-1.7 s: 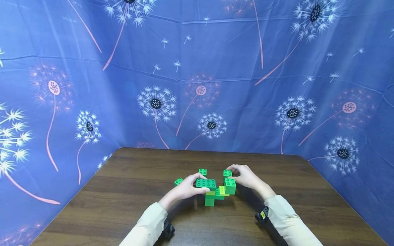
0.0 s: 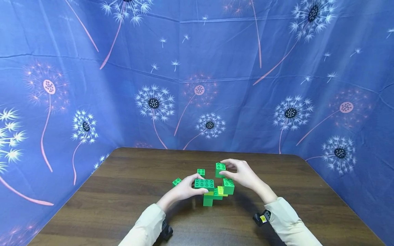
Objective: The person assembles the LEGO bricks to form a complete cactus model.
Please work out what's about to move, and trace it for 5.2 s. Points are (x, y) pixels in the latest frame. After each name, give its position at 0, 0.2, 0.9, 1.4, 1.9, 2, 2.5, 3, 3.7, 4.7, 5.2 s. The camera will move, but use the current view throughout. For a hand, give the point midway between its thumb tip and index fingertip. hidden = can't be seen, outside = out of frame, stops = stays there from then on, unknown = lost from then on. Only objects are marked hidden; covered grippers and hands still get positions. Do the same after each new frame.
green square brick: (220, 170) (219, 171) (217, 172) (214, 174) (212, 176) (212, 176) (210, 177) stops
right hand: (224, 169) (222, 169) (219, 170) (217, 173) (215, 175) (215, 176) (214, 177) (214, 179) stops

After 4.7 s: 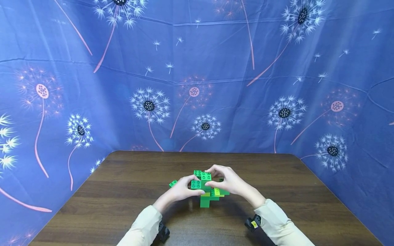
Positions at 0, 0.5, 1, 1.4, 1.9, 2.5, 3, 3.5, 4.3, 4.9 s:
right hand: (210, 181) (209, 181) (209, 180) (212, 180) (220, 175) (220, 171) (219, 171) (217, 172) (213, 173) (208, 174)

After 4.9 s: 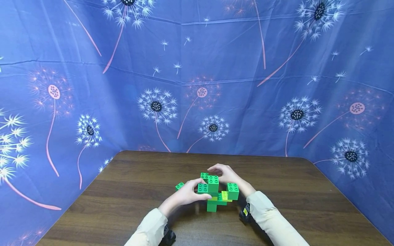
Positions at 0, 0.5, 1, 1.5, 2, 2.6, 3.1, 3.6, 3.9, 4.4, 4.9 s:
green square brick: (204, 176) (204, 176) (204, 176) (208, 176) hidden hidden hidden (218, 177) (218, 176) (220, 174) (221, 173)
right hand: (215, 176) (210, 177) (211, 178) (216, 178) (220, 179) (219, 181) (219, 183) (221, 180) (222, 178) (222, 176) (224, 173)

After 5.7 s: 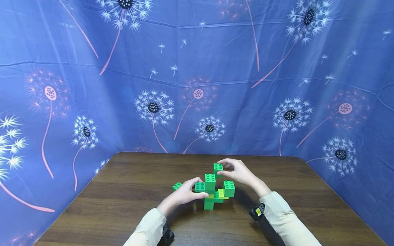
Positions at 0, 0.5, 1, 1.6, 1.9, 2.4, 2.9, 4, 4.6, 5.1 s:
right hand: (221, 169) (222, 168) (222, 166) (220, 165) (220, 163) (217, 165) (215, 168) (213, 172) stops

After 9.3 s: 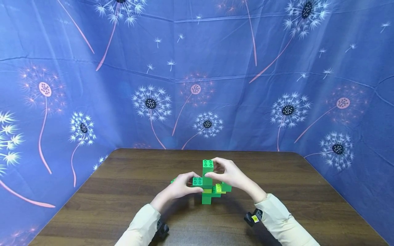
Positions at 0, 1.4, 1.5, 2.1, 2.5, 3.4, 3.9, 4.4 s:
left hand: (206, 187) (189, 180) (188, 179) (183, 180) (182, 181) (182, 184) stops

